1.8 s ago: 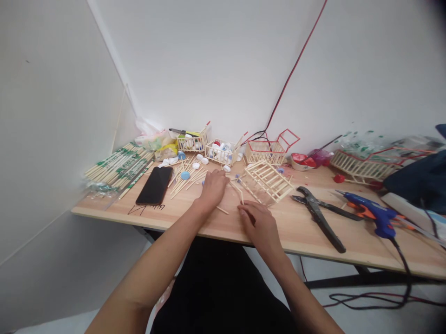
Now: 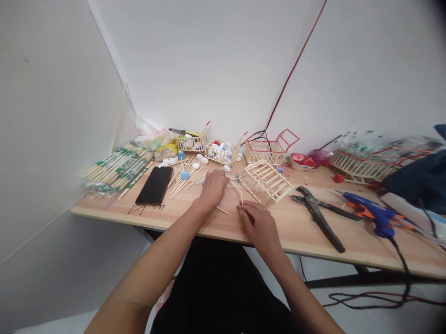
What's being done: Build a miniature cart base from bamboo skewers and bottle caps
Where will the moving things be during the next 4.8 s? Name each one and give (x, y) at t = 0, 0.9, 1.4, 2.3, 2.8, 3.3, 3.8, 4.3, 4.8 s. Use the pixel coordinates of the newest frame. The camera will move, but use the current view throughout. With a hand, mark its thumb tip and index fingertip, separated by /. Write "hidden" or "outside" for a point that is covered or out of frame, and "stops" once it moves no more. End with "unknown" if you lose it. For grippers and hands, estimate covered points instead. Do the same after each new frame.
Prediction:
right hand: (243, 211)/(237, 208) (242, 211)/(237, 208) (242, 211)/(238, 209) (242, 211)/(237, 209) (243, 211)/(237, 209) (242, 211)/(237, 209) (242, 212)/(238, 206) (241, 197)/(243, 187) (235, 186)/(237, 188)

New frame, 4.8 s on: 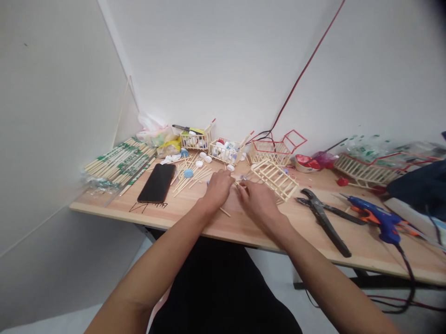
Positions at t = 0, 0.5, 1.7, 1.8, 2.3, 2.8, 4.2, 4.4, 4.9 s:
skewer axle with blue bottle-cap wheels: (234, 181) (233, 181) (234, 181) (234, 181) (232, 178) (231, 179) (227, 179) (223, 180) (223, 180)
left hand: (235, 182)/(232, 186) (227, 180)/(234, 174) (233, 182)/(235, 186) (233, 182)/(235, 185) (228, 179)/(232, 178) (231, 180)/(230, 184) (223, 176)/(229, 172) (216, 171)/(221, 166) (206, 194)/(212, 193)
right hand: (241, 186)/(241, 188) (243, 186)/(243, 190) (242, 186)/(242, 191) (241, 186)/(242, 191) (240, 186)/(242, 182) (242, 187)/(244, 191) (238, 191)/(242, 182) (239, 194)/(244, 182) (241, 207)/(240, 200)

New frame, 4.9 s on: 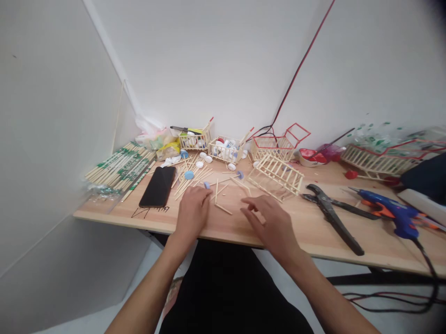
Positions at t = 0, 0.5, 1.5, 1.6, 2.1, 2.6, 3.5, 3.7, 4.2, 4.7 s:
bent bamboo skewer piece: (217, 204) (217, 202) (227, 211) (232, 211) (243, 207) (243, 208) (243, 206) (242, 207) (247, 222) (246, 220)
left hand: (208, 196)/(213, 195) (207, 202)/(213, 200) (228, 199)/(226, 200) (232, 200)/(232, 203) (215, 182)/(217, 181) (217, 181)/(216, 186) (214, 182)/(218, 177) (222, 199)/(226, 186) (234, 216)/(237, 209) (231, 212)/(235, 208)
right hand: (244, 208)/(242, 201) (225, 205)/(226, 207) (231, 220)/(229, 222) (231, 215)/(229, 220) (245, 211)/(241, 218) (244, 212)/(241, 220) (244, 210)/(241, 218) (243, 211)/(241, 219) (246, 226)/(246, 230) (363, 204)/(358, 201)

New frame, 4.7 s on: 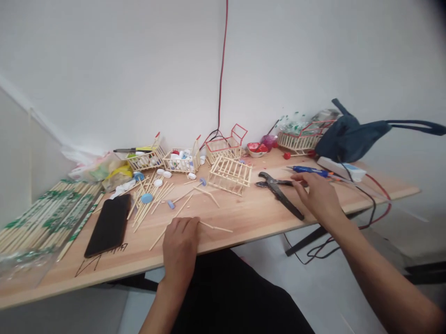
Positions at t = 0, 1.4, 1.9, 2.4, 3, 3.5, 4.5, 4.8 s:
blue hot glue gun: (312, 172) (232, 181) (199, 184) (191, 187) stops
bent bamboo skewer piece: (213, 227) (214, 237) (210, 238) (207, 239) stops
left hand: (196, 226)/(200, 219) (192, 232)/(198, 229) (189, 234)/(194, 231) (189, 235)/(193, 225) stops
right hand: (294, 181)/(292, 179) (224, 198)/(230, 202) (205, 198)/(205, 198) (194, 193)/(203, 199) (192, 192)/(202, 198) (192, 194)/(202, 199) (192, 194)/(198, 196) (191, 194)/(197, 195)

